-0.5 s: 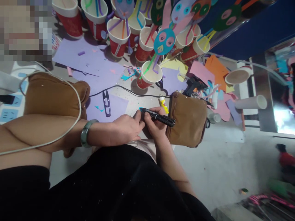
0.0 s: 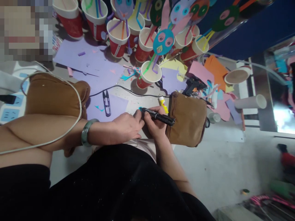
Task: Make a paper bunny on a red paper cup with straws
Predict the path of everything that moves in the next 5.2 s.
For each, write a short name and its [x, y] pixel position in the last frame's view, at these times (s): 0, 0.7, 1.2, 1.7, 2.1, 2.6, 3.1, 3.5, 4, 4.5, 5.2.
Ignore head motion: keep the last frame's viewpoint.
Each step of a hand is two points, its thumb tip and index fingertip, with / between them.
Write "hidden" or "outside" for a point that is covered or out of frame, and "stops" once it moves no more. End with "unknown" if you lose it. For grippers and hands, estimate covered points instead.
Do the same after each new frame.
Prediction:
left hand: [141, 135]/[143, 118] [141, 137]/[142, 119] [141, 136]/[143, 119] [140, 129]/[137, 118] [138, 128]/[132, 120] [137, 129]/[133, 120] [136, 130]/[135, 120] stops

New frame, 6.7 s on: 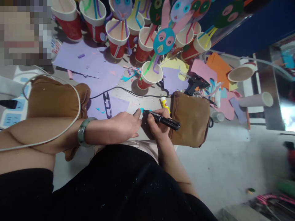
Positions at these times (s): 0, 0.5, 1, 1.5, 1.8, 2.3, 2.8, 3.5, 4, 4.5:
left hand: [138, 134]/[138, 122] [137, 134]/[138, 122] [137, 135]/[138, 122] [136, 135]/[141, 118] [137, 135]/[141, 119] [136, 135]/[144, 118] [136, 136]/[141, 120] [135, 135]/[142, 119] [137, 135]/[142, 119] [135, 128]/[135, 116]

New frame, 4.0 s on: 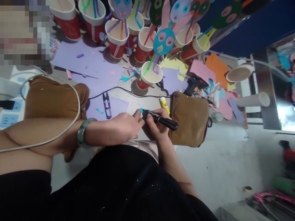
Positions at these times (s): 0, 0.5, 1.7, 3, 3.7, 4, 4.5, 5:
left hand: [136, 136]/[141, 120] [135, 128]/[135, 116] [134, 129]/[138, 115] [132, 129]/[139, 113] stops

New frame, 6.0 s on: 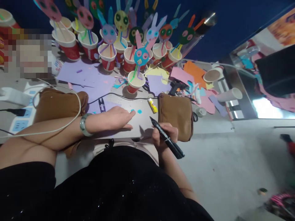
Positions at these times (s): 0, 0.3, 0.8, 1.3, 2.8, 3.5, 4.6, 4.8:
black marker pen: [168, 139] [184, 154] [208, 163] [227, 155] [206, 128] [222, 111] [220, 114] [225, 112]
left hand: [130, 127]/[130, 116] [130, 122]/[127, 114] [137, 141]/[133, 136] [170, 127]/[162, 131] [137, 138]/[133, 138] [113, 129]/[110, 130] stops
right hand: [154, 129]/[161, 127] [166, 141]/[174, 139] [182, 147]/[190, 146] [196, 139]/[202, 131] [191, 126]/[195, 116] [207, 109]/[212, 100] [209, 116]/[224, 108] [212, 115]/[226, 108]

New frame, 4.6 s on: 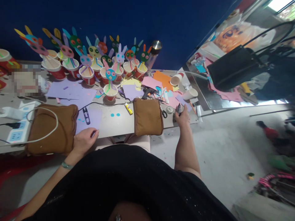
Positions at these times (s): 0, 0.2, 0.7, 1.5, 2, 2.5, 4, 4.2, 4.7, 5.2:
left hand: [97, 131]/[95, 132] [97, 130]/[95, 132] [97, 130]/[95, 133] [98, 132]/[97, 132] [103, 107]/[104, 106] [110, 115]/[110, 113] [119, 103]/[119, 106] [119, 106]/[117, 109] [114, 106]/[111, 107] [119, 108]/[118, 110]
right hand: [176, 112]/[185, 105] [178, 111]/[187, 105] [178, 108]/[186, 102] [178, 106]/[186, 101] [146, 117]/[142, 115] [129, 116]/[127, 114] [123, 113]/[124, 112] [125, 115]/[124, 112] [126, 111]/[128, 112] [125, 109]/[124, 113]

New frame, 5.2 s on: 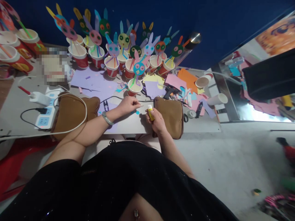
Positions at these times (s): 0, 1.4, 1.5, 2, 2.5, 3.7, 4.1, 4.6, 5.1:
yellow glue stick: [151, 113] [214, 104] [188, 105] [145, 110] [147, 109] [141, 114] [152, 108] [151, 109] [149, 108]
left hand: [141, 106]/[139, 108] [137, 112]/[137, 111] [137, 112]/[137, 111] [133, 105]/[136, 106] [135, 107]/[138, 107] [131, 105]/[133, 106] [137, 111]/[140, 112] [140, 111]/[140, 112] [136, 110]/[138, 110]
right hand: [150, 109]/[146, 112] [193, 98]/[191, 100] [177, 105]/[177, 105] [139, 113]/[141, 111] [140, 112]/[143, 111] [143, 113]/[142, 114] [143, 110]/[146, 111] stops

